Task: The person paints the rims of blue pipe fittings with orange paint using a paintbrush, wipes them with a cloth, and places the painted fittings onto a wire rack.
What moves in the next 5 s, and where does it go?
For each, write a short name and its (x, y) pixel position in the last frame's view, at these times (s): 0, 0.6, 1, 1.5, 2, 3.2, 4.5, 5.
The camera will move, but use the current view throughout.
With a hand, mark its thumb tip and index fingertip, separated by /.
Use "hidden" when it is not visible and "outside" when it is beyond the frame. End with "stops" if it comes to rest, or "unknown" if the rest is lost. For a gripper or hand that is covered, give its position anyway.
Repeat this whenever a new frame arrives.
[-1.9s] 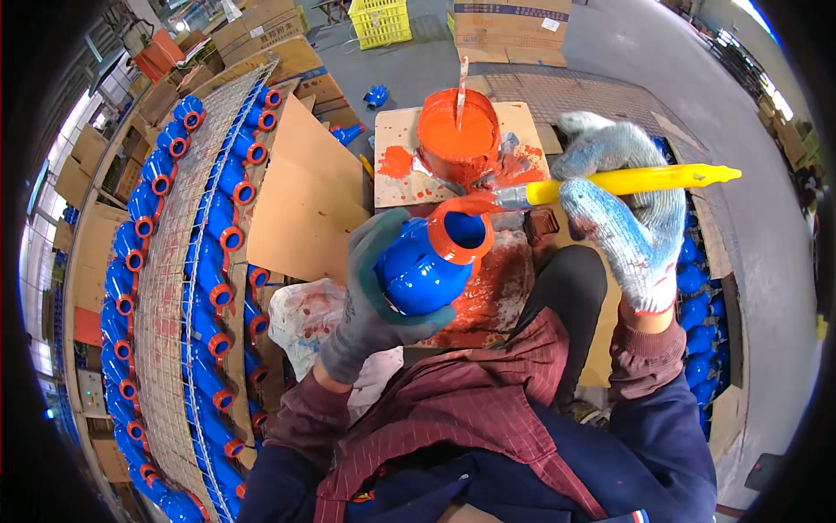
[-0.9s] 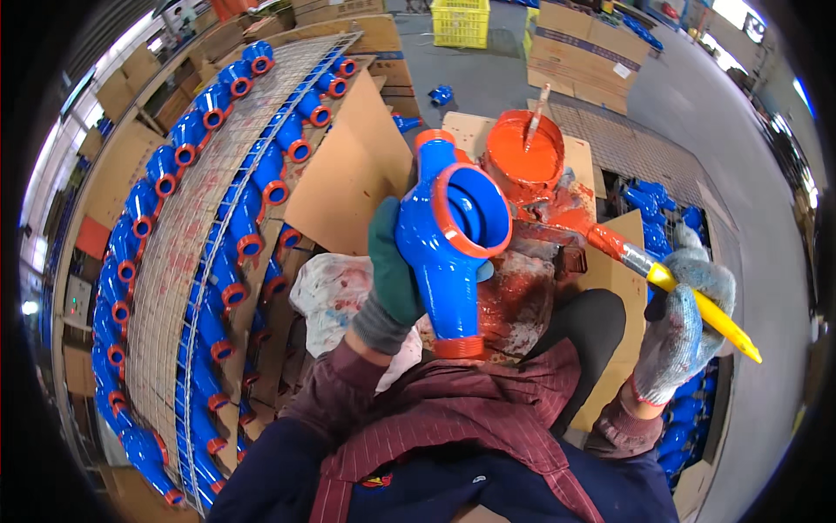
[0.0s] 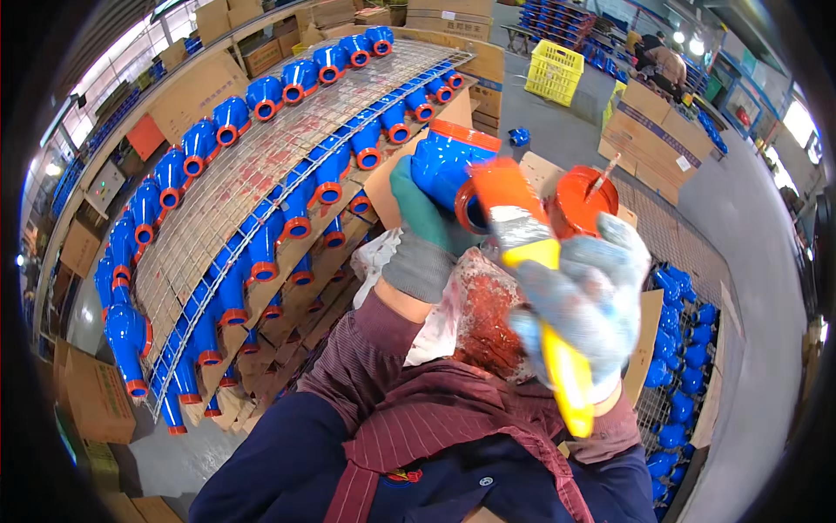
yellow-handled paintbrush: (538, 281) (511, 244) (539, 282) (425, 186) (367, 225) (665, 374) (784, 366) (652, 253)
blue pipe fitting: (453, 170) (402, 160) (379, 169) (320, 260) (212, 263) hidden hidden (158, 273)
blue pipe fitting: hidden hidden hidden hidden hidden (655, 366) (731, 355) (545, 278)
left hand: (401, 152)/(469, 146) (352, 155)/(412, 137) (318, 157)/(397, 136) (254, 225)/(313, 201) (166, 248)/(204, 227) (456, 145)/(451, 71) (640, 255)/(650, 215) (531, 232)/(582, 258)
right hand: (503, 312)/(521, 275) (482, 268)/(492, 233) (520, 301)/(534, 271) (441, 216)/(444, 153) (373, 217)/(374, 204) (648, 383)/(653, 373) (749, 349)/(777, 346) (666, 246)/(649, 232)

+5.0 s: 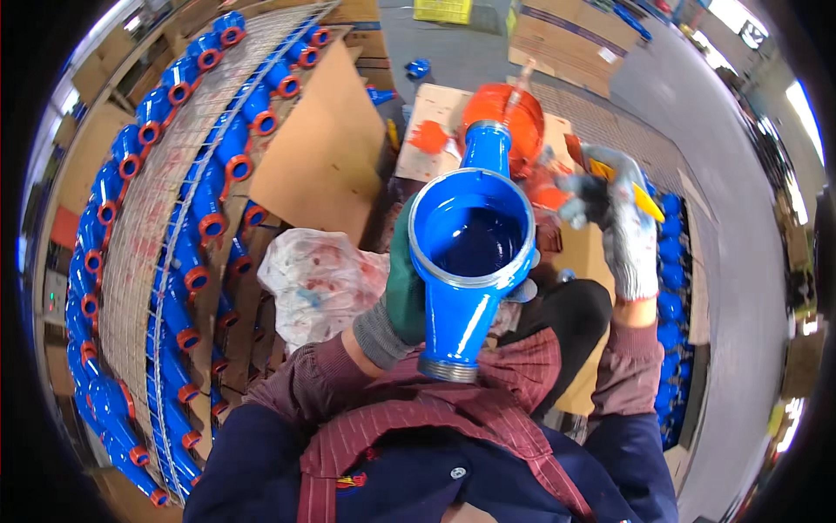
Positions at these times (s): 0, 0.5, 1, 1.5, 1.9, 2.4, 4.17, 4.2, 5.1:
yellow-handled paintbrush: (607, 183) (611, 188) (572, 263) (600, 235) (473, 273) (513, 204) (656, 217) (667, 212) (585, 154)
blue pipe fitting: (470, 248) (364, 184) (383, 188) (407, 186) (396, 185) (406, 192) (379, 178) (374, 180) (387, 173)
silver spray can: (562, 278) (562, 278) (551, 292) (514, 334) (422, 351) (448, 280) (570, 282) stops
left hand: (433, 200)/(512, 211) (361, 175)/(403, 173) (351, 153)/(404, 160) (381, 152)/(451, 179) (343, 151)/(432, 171) (350, 156)/(420, 158) (350, 148)/(407, 155) (345, 149)/(400, 155) (318, 154)/(390, 143)
right hand: (626, 174)/(597, 154) (603, 200)/(596, 189) (560, 275)/(568, 266) (592, 341)/(599, 263) (440, 326)/(451, 244) (424, 273)/(448, 200) (658, 235)/(653, 220) (681, 233)/(672, 215) (583, 146)/(578, 163)

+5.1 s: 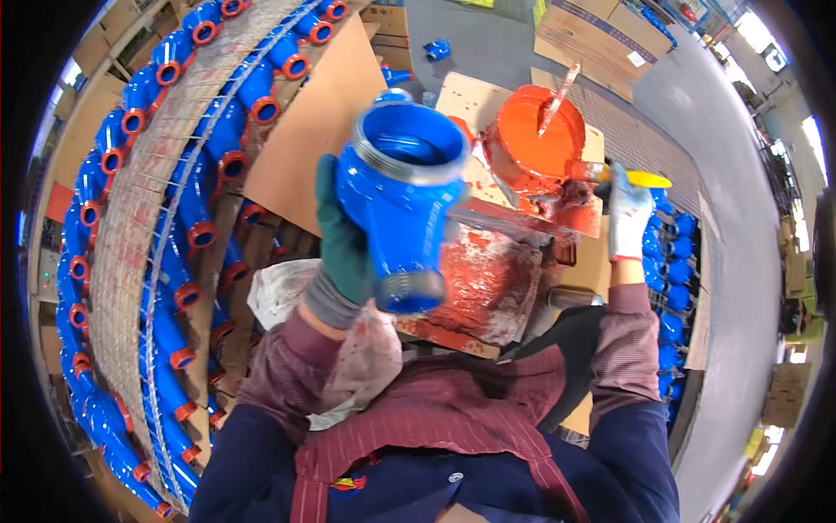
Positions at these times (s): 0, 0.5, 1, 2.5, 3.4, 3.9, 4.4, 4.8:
yellow-handled paintbrush: (614, 175) (641, 211) (646, 293) (653, 335) (527, 196) (621, 275) (673, 265) (617, 195)
blue pipe fitting: (402, 190) (470, 316) (486, 287) (519, 315) (469, 313) (484, 334) (587, 277) (486, 316)
left hand: (320, 165)/(409, 155) (452, 339)/(484, 327) (486, 340)/(466, 258) (476, 294)/(523, 292) (452, 361)/(479, 273) (484, 295)/(494, 280) (523, 284)/(518, 220) (502, 322)/(499, 271)
right hand: (614, 167)/(605, 183) (653, 195)/(624, 203) (614, 291)/(620, 284) (649, 359)/(655, 329) (518, 198)/(534, 206) (625, 276)/(621, 264) (647, 244)/(635, 222) (621, 184)/(605, 196)

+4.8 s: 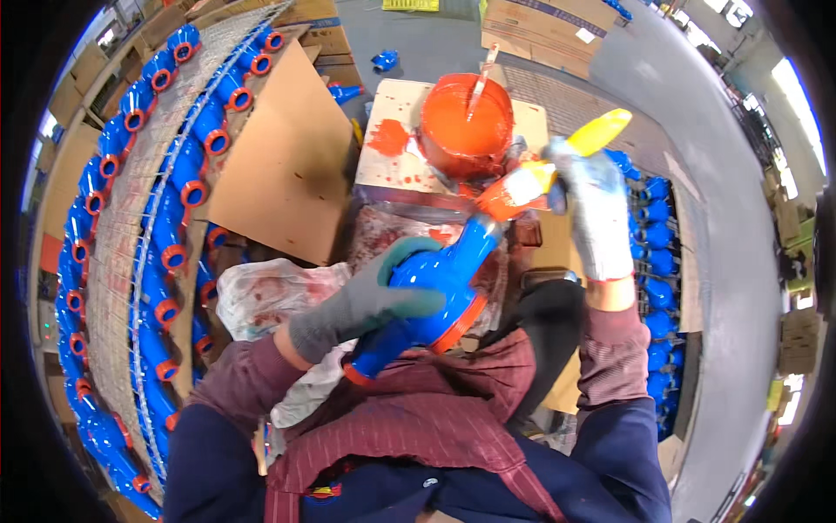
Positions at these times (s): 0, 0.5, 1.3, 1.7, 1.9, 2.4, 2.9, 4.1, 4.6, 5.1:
yellow-handled paintbrush: (555, 163) (491, 204) (583, 246) (568, 228) (615, 229) (620, 279) (596, 289) (510, 391) (590, 412) (378, 410)
blue pipe fitting: (431, 298) (466, 323) (448, 298) (443, 309) (465, 277) (418, 299) (405, 275) (426, 270) (311, 324) (201, 208)
left hand: (441, 300)/(447, 255) (453, 365)/(469, 292) (412, 253)/(446, 255) (388, 265)/(470, 262) (452, 352)/(453, 228) (424, 340)/(400, 268) (411, 313)/(390, 250) (440, 326)/(390, 231) (237, 251)/(352, 199) (180, 189)/(276, 112)
right hand: (555, 151)/(544, 166) (478, 212)/(497, 212) (596, 258)/(590, 247) (582, 241)/(580, 228) (640, 243)/(630, 227) (624, 305)/(617, 248) (577, 279)/(588, 258) (499, 372)/(506, 368) (565, 430)/(587, 389) (359, 435)/(347, 397)

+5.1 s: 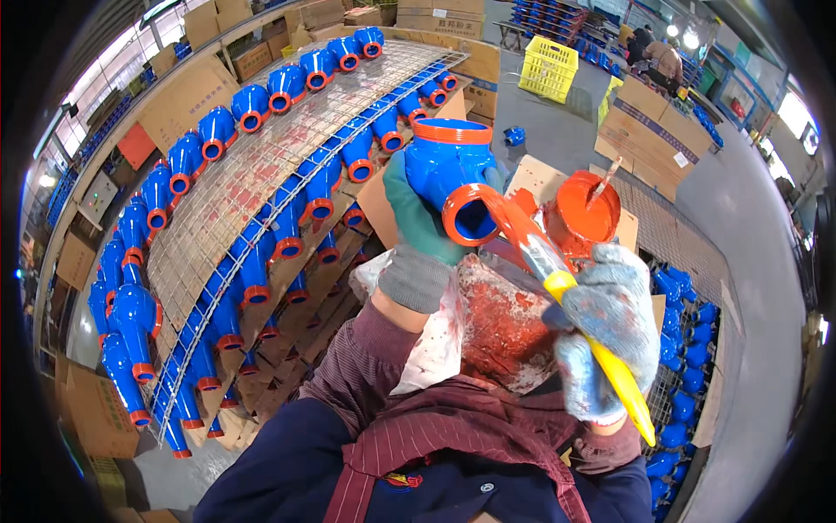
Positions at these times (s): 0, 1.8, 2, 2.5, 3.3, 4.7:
yellow-handled paintbrush: (575, 307) (678, 355) (668, 320) (724, 352) (649, 271) (575, 207)
blue pipe fitting: (453, 177) hidden hidden hidden (159, 268) (159, 268)
blue pipe fitting: hidden (667, 345) (670, 351) (702, 342) (548, 283) (530, 259)
left hand: (397, 157)/(473, 144) (437, 150)/(432, 95) (457, 157)/(451, 101) (480, 155)/(474, 107) (521, 244)/(565, 263) (506, 218)/(543, 242)
right hand: (547, 334)/(559, 299) (665, 362)/(668, 355) (651, 333)/(652, 326) (708, 339)/(723, 344) (674, 272)/(644, 254) (555, 233)/(561, 209)

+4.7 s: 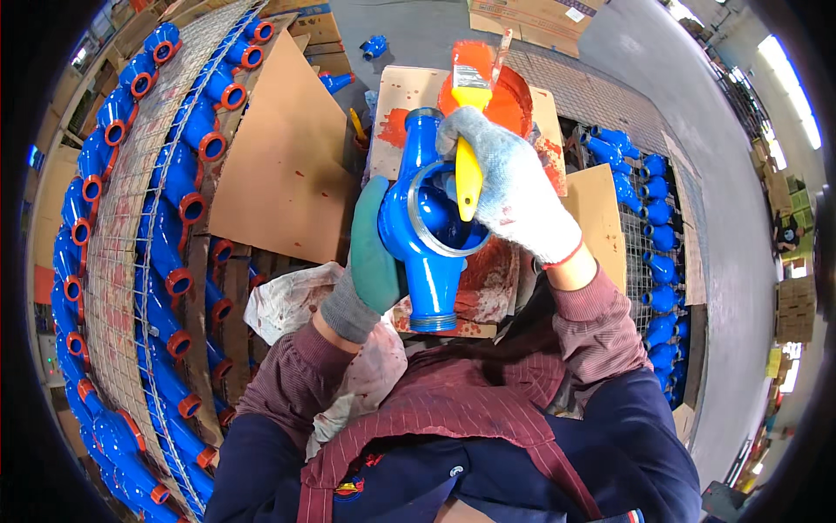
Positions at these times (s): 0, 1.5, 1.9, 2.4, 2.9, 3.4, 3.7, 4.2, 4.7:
yellow-handled paintbrush: (469, 128) (585, 244) (679, 251) (503, 330) (475, 234) (497, 250) (664, 180) (585, 245) (634, 257)
blue pipe fitting: (431, 220) (392, 202) (396, 200) (368, 214) (386, 209) (391, 215) (378, 209) (413, 209) (425, 215)
silver spray can: hidden (560, 266) (586, 303) (443, 404) (444, 319) (473, 326) (606, 235) (561, 256) (575, 269)
left hand: (376, 179)/(441, 183) (346, 180)/(393, 171) (340, 172)/(428, 166) (315, 182)/(406, 176) (327, 183)/(389, 168) (326, 188)/(397, 172) (328, 195)/(400, 183) (355, 183)/(419, 184) (356, 181)/(428, 176)
right hand: (452, 176)/(449, 139) (573, 271)/(578, 247) (630, 341)/(664, 264) (458, 399)/(464, 292) (410, 312)/(421, 222) (444, 333)/(441, 244) (615, 219)/(644, 162) (554, 253)/(564, 242) (626, 289)/(632, 236)

